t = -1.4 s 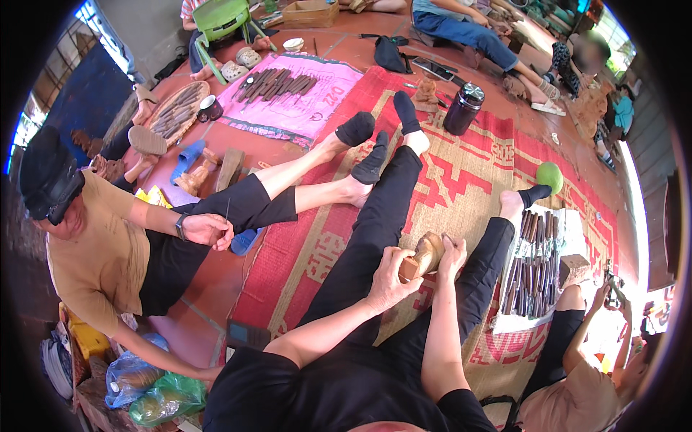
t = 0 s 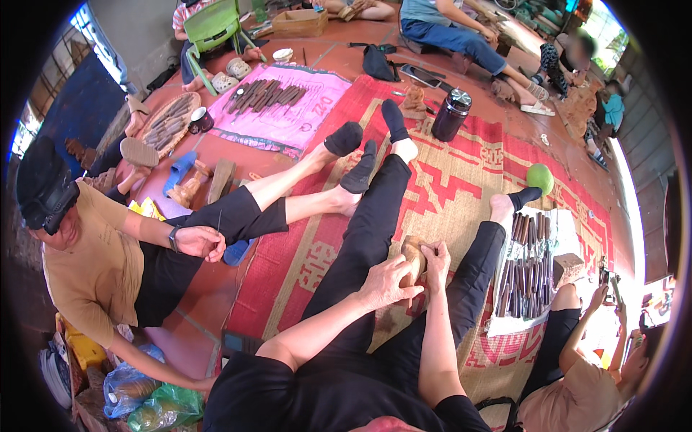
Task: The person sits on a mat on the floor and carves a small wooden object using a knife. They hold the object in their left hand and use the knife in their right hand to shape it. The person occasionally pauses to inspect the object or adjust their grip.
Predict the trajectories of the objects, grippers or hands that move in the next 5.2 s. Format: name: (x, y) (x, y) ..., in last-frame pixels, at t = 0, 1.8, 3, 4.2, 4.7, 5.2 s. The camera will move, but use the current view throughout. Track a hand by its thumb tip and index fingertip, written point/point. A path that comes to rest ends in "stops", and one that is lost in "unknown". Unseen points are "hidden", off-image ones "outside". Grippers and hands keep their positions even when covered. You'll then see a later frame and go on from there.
carved wooden figure: (411, 262) (408, 271) (413, 276) stops
small thin carving blade: (423, 244) (419, 248) (427, 245) (406, 251) (408, 252) (414, 256)
left hand: (421, 291)/(406, 277) (422, 300)/(410, 290) (418, 308)/(402, 302) (415, 315)/(402, 306) (417, 313)/(402, 304) (417, 305)/(402, 298)
right hand: (423, 247)/(427, 250) (417, 250)/(424, 255) (424, 244)/(429, 250) (409, 251)/(416, 253) (411, 252)/(418, 254) (414, 257)/(419, 256)

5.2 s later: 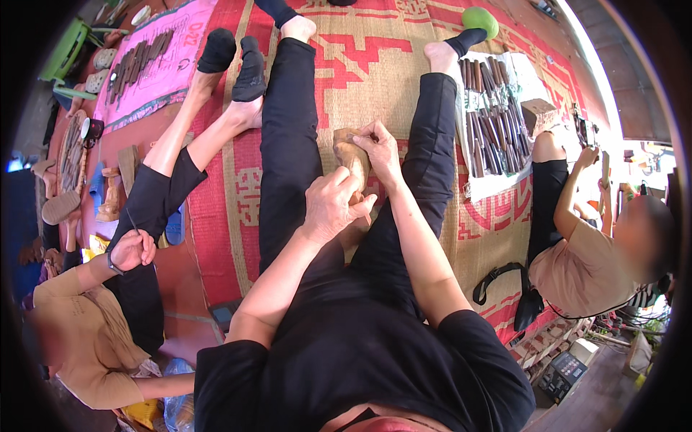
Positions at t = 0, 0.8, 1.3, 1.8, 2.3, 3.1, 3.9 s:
carved wooden figure: (353, 165) (347, 163) (353, 162) (353, 159) (348, 157) (349, 155) (341, 157)
small thin carving blade: (354, 137) (353, 135) (370, 124) (370, 124) (368, 122) (363, 126) (357, 131)
left hand: (374, 195)/(353, 194) (362, 187)/(342, 190) (363, 191)/(343, 191) (358, 185)/(341, 185) (367, 184)/(347, 180) (370, 180)/(351, 177) (363, 177)/(346, 175)
right hand: (353, 138)/(360, 135) (353, 140)/(356, 136) (365, 125)/(371, 128) (365, 124)/(371, 128) (368, 124)/(375, 128) (364, 128)/(370, 133) (359, 132)/(363, 136)

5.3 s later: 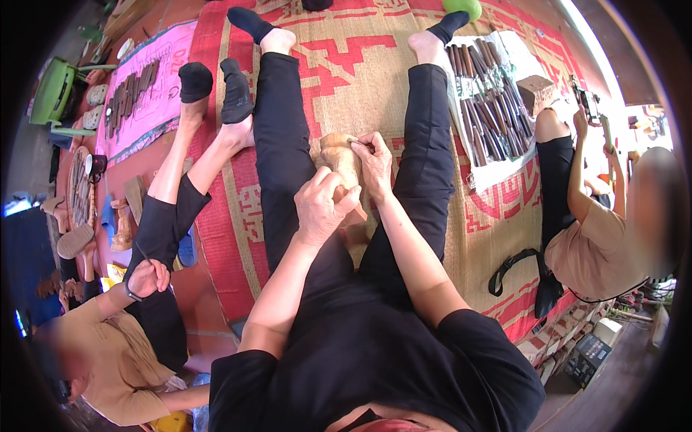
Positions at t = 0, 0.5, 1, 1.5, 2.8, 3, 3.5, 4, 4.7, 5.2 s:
small thin carving blade: (354, 141) (353, 138) (352, 138) (359, 130) (358, 136) (363, 131) (367, 152) (360, 172) (358, 175) (369, 147)
left hand: (356, 186)/(340, 189) (365, 193)/(345, 196) (367, 197)/(348, 201) (365, 195)/(345, 199) (374, 195)/(356, 191) (373, 196)/(355, 191) (362, 189)/(345, 190) (358, 191)/(345, 190) (340, 181)/(326, 188) (336, 179)/(323, 186)
right hand: (356, 142)/(360, 143) (355, 142)/(359, 142) (354, 139)/(359, 141) (357, 134)/(364, 136) (360, 136)/(361, 136) (369, 126)/(370, 132) (366, 148)/(368, 135) (362, 169)/(366, 168) (358, 176)/(364, 173) (371, 155)/(368, 154)

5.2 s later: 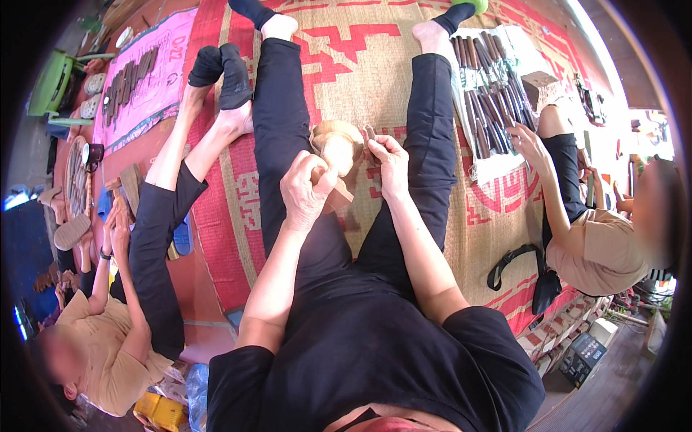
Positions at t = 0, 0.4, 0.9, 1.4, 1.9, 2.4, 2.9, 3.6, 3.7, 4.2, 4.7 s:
small thin carving blade: (369, 134) (373, 135) (368, 137) (366, 134) (373, 122) (370, 117) (362, 120) (365, 114) (361, 117) (353, 127) (354, 123)
left hand: (335, 165)/(322, 172) (338, 165)/(323, 172) (339, 165)/(325, 171) (340, 165)/(325, 171) (341, 169)/(326, 172) (353, 172)/(337, 175) (367, 180)/(352, 178) (365, 182)/(351, 179) (367, 184)/(351, 182) stops
right hand: (371, 143)/(368, 141) (374, 144)/(371, 140) (369, 144)/(371, 137) (366, 137)/(370, 139) (368, 121)/(371, 126) (365, 119)/(370, 123) (360, 122)/(368, 126) (362, 117)/(367, 121) (358, 121)/(364, 125) stops

